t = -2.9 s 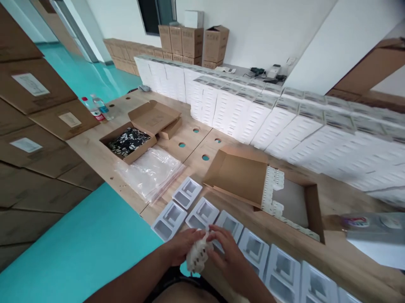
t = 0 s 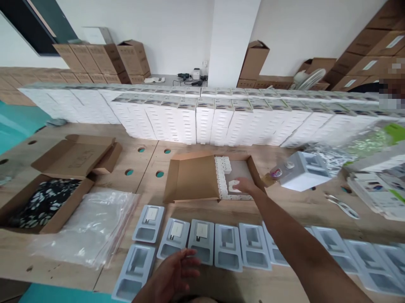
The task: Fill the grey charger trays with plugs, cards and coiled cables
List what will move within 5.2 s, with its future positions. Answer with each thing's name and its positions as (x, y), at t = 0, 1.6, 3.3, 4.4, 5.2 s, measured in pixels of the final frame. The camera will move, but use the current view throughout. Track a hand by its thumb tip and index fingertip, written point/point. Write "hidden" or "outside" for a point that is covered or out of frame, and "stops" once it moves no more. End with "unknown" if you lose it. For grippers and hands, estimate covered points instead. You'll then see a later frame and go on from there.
bunch of white plugs: (226, 165) (226, 165) (243, 176) (298, 277) hidden
white charger plug: (234, 185) (256, 246) (255, 234) stops
white charger plug: hidden hidden hidden (285, 232) (295, 233)
left hand: (186, 248)/(195, 250) (261, 250)/(260, 249) unknown
right hand: (232, 183)/(233, 180) (268, 256)/(260, 244) (246, 188)/(248, 162) (292, 241)/(287, 233) (327, 246)/(321, 237)

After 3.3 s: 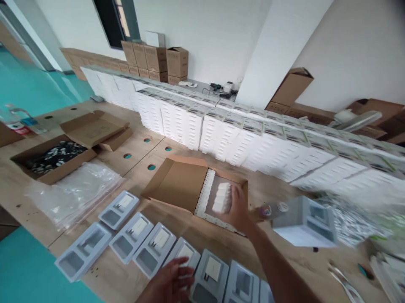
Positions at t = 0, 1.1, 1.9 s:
bunch of white plugs: (222, 198) outside hidden
white charger plug: hidden (247, 282) (260, 289)
right hand: (218, 212)/(230, 184) (251, 297)/(248, 285) outside

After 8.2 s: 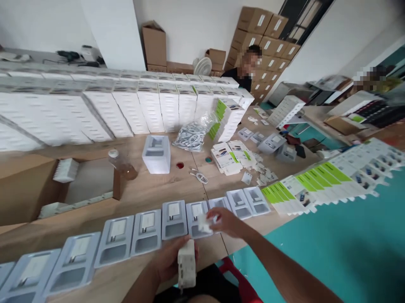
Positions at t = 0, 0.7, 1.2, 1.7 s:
bunch of white plugs: (187, 265) (189, 265) (242, 238) (248, 228)
white charger plug: (204, 223) (220, 208) (222, 206) (222, 206)
white charger plug: hidden hidden (241, 222) (243, 196)
left hand: (188, 237)/(195, 249) (186, 231)/(198, 243) (238, 210)/(244, 221) (240, 205)/(246, 216)
right hand: (211, 230)/(206, 221) (225, 212)/(219, 209) (250, 230)/(245, 223) (249, 203)/(243, 198)

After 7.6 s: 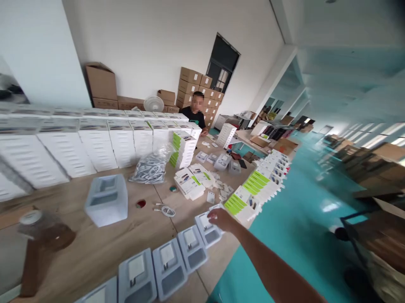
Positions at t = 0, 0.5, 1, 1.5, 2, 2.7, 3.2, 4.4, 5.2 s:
stack of white cards: (211, 197) (212, 193) (199, 222) (208, 260) (221, 244) (214, 233) (219, 229) (224, 237) (233, 235)
white printed card: hidden hidden hidden hidden (220, 234) (218, 230) (222, 232) (229, 221) hidden
right hand: (209, 219)/(208, 217) (213, 193)/(214, 192) (197, 228)/(196, 225) (206, 252)/(204, 241) (218, 223)/(217, 231) (225, 237)/(221, 234) (221, 227)/(220, 226) (232, 222)/(233, 223) (230, 232)/(226, 230)

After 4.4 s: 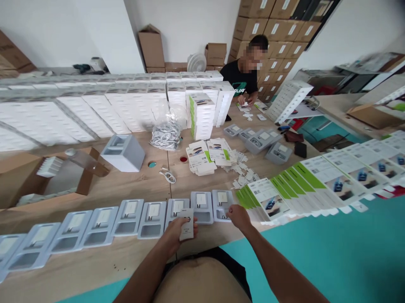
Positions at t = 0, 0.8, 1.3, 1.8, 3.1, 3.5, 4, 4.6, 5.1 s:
stack of white cards: (186, 225) (197, 228) (187, 227) (186, 227) (187, 226) (193, 226) (186, 232) (184, 231) (181, 221)
white printed card: hidden hidden (228, 210) (224, 212) (223, 216) hidden hidden hidden hidden
left hand: (189, 219)/(195, 219) (204, 226)/(204, 223) (192, 223)/(195, 221) (191, 223)/(194, 220) (188, 222)/(195, 219) (197, 219)/(198, 217) (187, 215)/(196, 217) (188, 215)/(195, 218) (195, 220)/(195, 219)
right hand: (230, 214)/(231, 215) (204, 224)/(204, 219) (232, 212)/(230, 214) (230, 216)/(228, 219) (227, 211)/(225, 213) (199, 222)/(200, 215) (201, 217)/(200, 214) (204, 218)/(201, 221) (196, 219)/(198, 222)

